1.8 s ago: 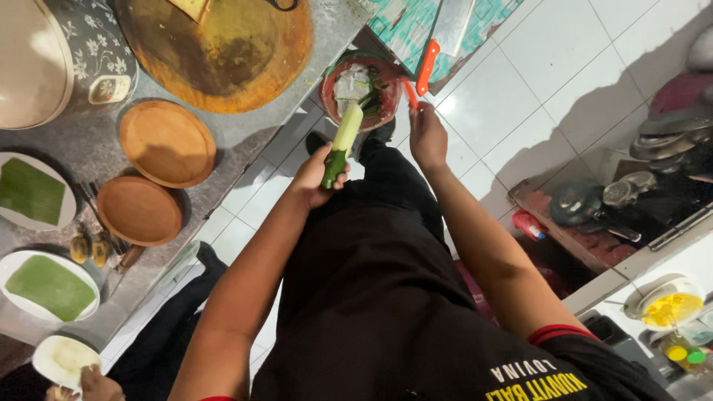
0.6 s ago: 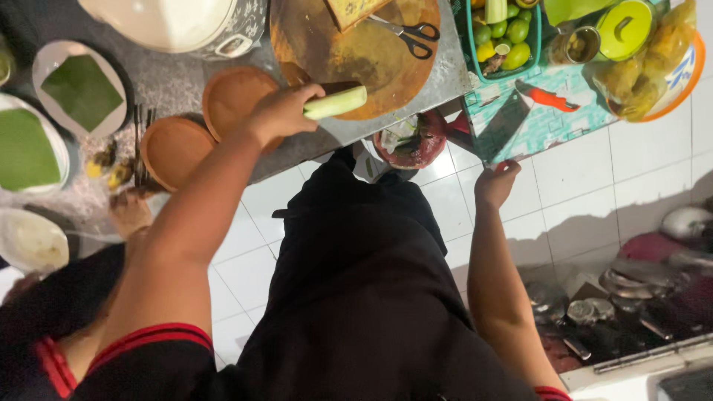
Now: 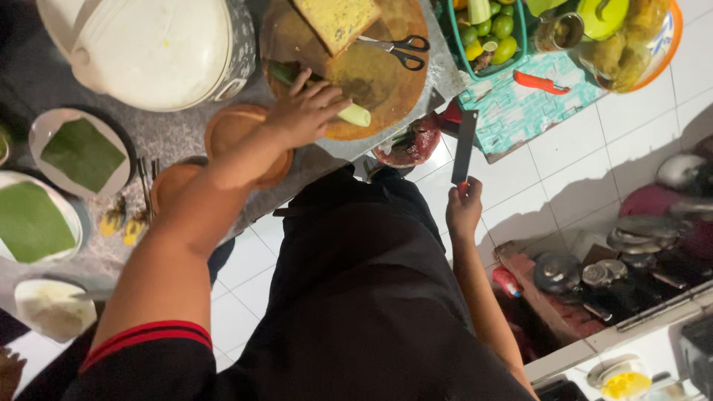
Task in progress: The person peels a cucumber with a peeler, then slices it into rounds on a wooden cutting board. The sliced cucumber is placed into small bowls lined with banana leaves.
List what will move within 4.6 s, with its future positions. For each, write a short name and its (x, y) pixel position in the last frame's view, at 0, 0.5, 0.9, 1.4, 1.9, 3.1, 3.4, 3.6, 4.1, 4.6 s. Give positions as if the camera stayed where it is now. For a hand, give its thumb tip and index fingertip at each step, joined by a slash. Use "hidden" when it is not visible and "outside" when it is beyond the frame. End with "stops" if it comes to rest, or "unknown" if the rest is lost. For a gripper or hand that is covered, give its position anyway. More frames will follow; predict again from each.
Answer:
half-peeled cucumber: (319, 95) (341, 104) (339, 101) (337, 100) (335, 98) (333, 96) (332, 98) (330, 96) stops
cleaver with orange handle: (463, 159) (428, 143) (398, 147) (396, 147) (393, 141) (384, 134) (385, 131) (391, 135) (378, 134) (379, 138)
left hand: (341, 112)/(364, 84) (367, 119)/(385, 98) (374, 121)/(385, 111) (374, 121)/(389, 111) (374, 119)/(383, 110) (368, 117)/(377, 108) (368, 115)/(377, 105) (363, 115)/(372, 105) (360, 115)/(370, 104) (359, 112)/(363, 106)
right hand: (456, 178)/(470, 166) (435, 169)/(442, 162) (411, 174)/(418, 163) (405, 170)/(414, 164) (402, 165)/(410, 160) (393, 160)/(403, 158) (390, 155)/(402, 147) (396, 160)/(407, 158) (384, 156)/(394, 152) (386, 162)/(397, 161)

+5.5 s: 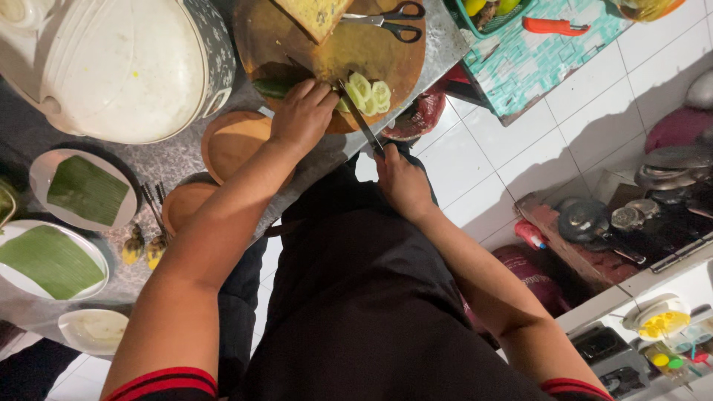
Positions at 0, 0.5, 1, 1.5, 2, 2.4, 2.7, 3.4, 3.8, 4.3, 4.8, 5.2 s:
half-peeled cucumber: (296, 92) (297, 93) (293, 91) (286, 80) (278, 69) (278, 69) (278, 69) (278, 69) (278, 69) (278, 69) (278, 68) (368, 143)
cleaver with orange handle: (364, 126) (373, 113) (403, 101) (430, 115) (450, 109) (459, 121) (459, 118) (460, 118) (499, 131) (558, 175) (551, 171) (559, 185)
single cucumber slice: hidden hidden hidden (350, 96) (356, 100) (354, 100) (364, 119) (485, 225) (586, 313) hidden hidden hidden
left hand: (333, 101)/(338, 94) (334, 105)/(340, 88) (327, 101)/(338, 85) (321, 87)/(320, 63) (367, 102)/(353, 85) (364, 99)/(351, 86) (364, 118)/(356, 111) outside (550, 292)/(568, 275) (414, 183)/(410, 179) (339, 99)/(337, 56) (426, 151)/(420, 135)
right hand: (372, 152)/(384, 147) (380, 145)/(392, 128) (409, 131)/(421, 130) (433, 118)/(432, 134) (451, 122)/(451, 136) (464, 135)/(466, 147) (466, 138)/(468, 148) (467, 145)/(467, 154) (503, 157)/(501, 167) (555, 193)/(549, 198) (546, 193)/(543, 202) (549, 201)/(544, 208)

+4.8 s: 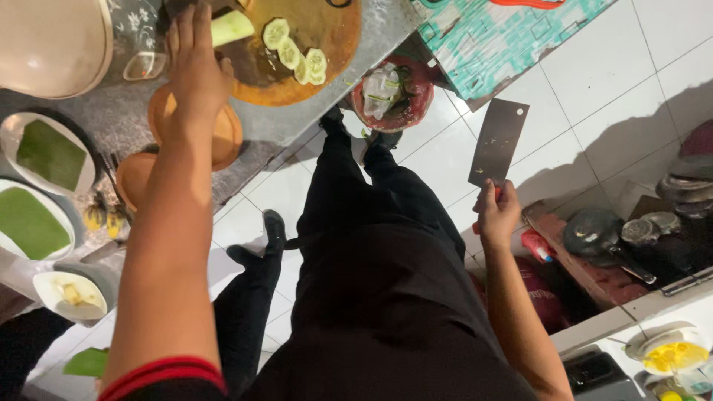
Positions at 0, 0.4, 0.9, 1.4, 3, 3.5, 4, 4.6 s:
half-peeled cucumber: (207, 33) (303, 117) hidden hidden hidden hidden hidden hidden
cleaver with orange handle: (495, 154) (502, 170) (484, 161) (359, 102) (449, 123) (436, 101) (399, 7) (380, 6)
bunch of cucumber slices: (295, 53) (295, 53) (296, 55) (306, 64) hidden hidden hidden hidden
left hand: (230, 54)/(214, 3) (316, 113)/(320, 99) (303, 46)/(253, 0) (334, 72)/(294, 15) outside unknown
right hand: (488, 179)/(486, 190) (490, 188)/(485, 196) (473, 174)/(469, 183) (357, 113)/(359, 124) (449, 140)/(457, 146) (428, 130)/(437, 122) (401, 53)/(405, 30) outside/(529, 3)

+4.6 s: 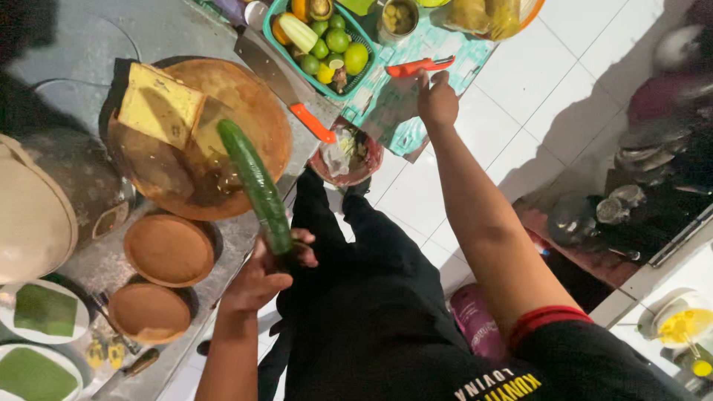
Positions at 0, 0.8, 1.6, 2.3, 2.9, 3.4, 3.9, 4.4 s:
orange peeler: (420, 67) (386, 221) (353, 176) (339, 173) (358, 156) (350, 249) (344, 258) (338, 257)
long whole cucumber: (258, 192) (346, 193) (343, 242) (332, 247) (295, 262) (314, 221) (311, 224) (305, 236)
left hand: (291, 264)/(287, 210) (331, 182)/(354, 192) (330, 234)/(349, 240) (332, 242)/(334, 223) (287, 250)/(308, 253) (295, 213)/(320, 212) (293, 220)/(316, 222) (289, 230)/(304, 228)
right hand: (406, 64)/(419, 73) (397, 228)/(394, 218) (355, 192)/(364, 182) (321, 195)/(325, 194) (337, 173)/(351, 162) (357, 262)/(358, 247) (346, 278)/(350, 263) (340, 276)/(344, 260)

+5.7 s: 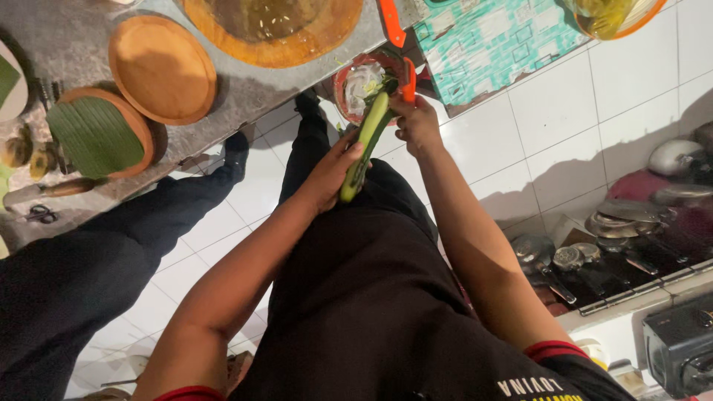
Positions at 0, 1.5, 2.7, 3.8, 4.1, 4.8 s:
orange peeler: (409, 85) (401, 89) (378, 153) (436, 81) (414, 100) (407, 85)
long whole cucumber: (365, 146) (375, 141) (362, 99) (365, 137) (349, 120) (382, 135)
left hand: (362, 141)/(368, 124) (364, 126)/(382, 141) (349, 85)/(374, 100) (370, 137)/(375, 135) (348, 108)/(360, 119) (372, 120)/(389, 139)
right hand: (389, 90)/(394, 86) (398, 96)/(409, 90) (391, 166)/(396, 154) (416, 79)/(422, 80) (406, 111)/(409, 113) (406, 98)/(414, 90)

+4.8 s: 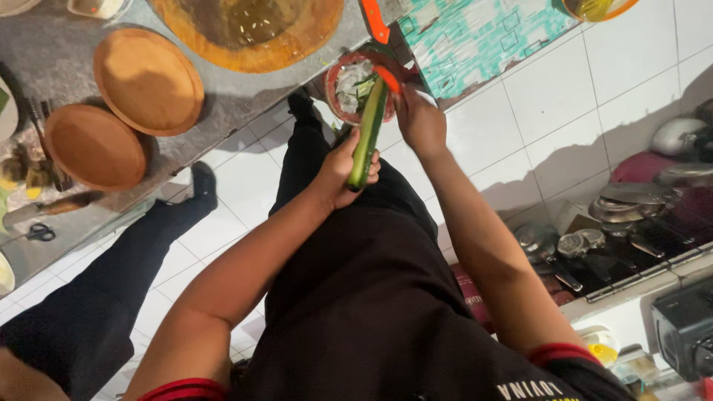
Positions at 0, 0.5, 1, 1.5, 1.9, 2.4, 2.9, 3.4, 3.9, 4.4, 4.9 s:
orange peeler: (390, 81) (402, 73) (388, 84) (369, 141) (393, 80) (398, 86) (377, 121) (372, 145) (374, 85) (386, 79) (387, 82)
long whole cucumber: (368, 134) (368, 131) (325, 125) (349, 110) (367, 136) (364, 119) (342, 118) (353, 107) (348, 131) (362, 117) (359, 103)
left hand: (356, 119)/(375, 137) (374, 133)/(380, 132) (321, 114)/(343, 125) (340, 99)/(363, 111) (356, 130)/(376, 147) (374, 125)/(372, 122) (340, 104)/(355, 114) (343, 100)/(360, 112) (339, 126)/(356, 139) (373, 140)/(355, 108) (363, 141)/(344, 101)
right hand: (390, 94)/(397, 86) (384, 78)/(388, 76) (389, 103)/(391, 102) (378, 152)/(384, 143) (388, 79)/(393, 75) (374, 96)/(385, 88) (386, 134)/(389, 127) (381, 160)/(389, 152) (378, 98)/(387, 94) (368, 87)/(382, 73) (363, 90)/(368, 76)

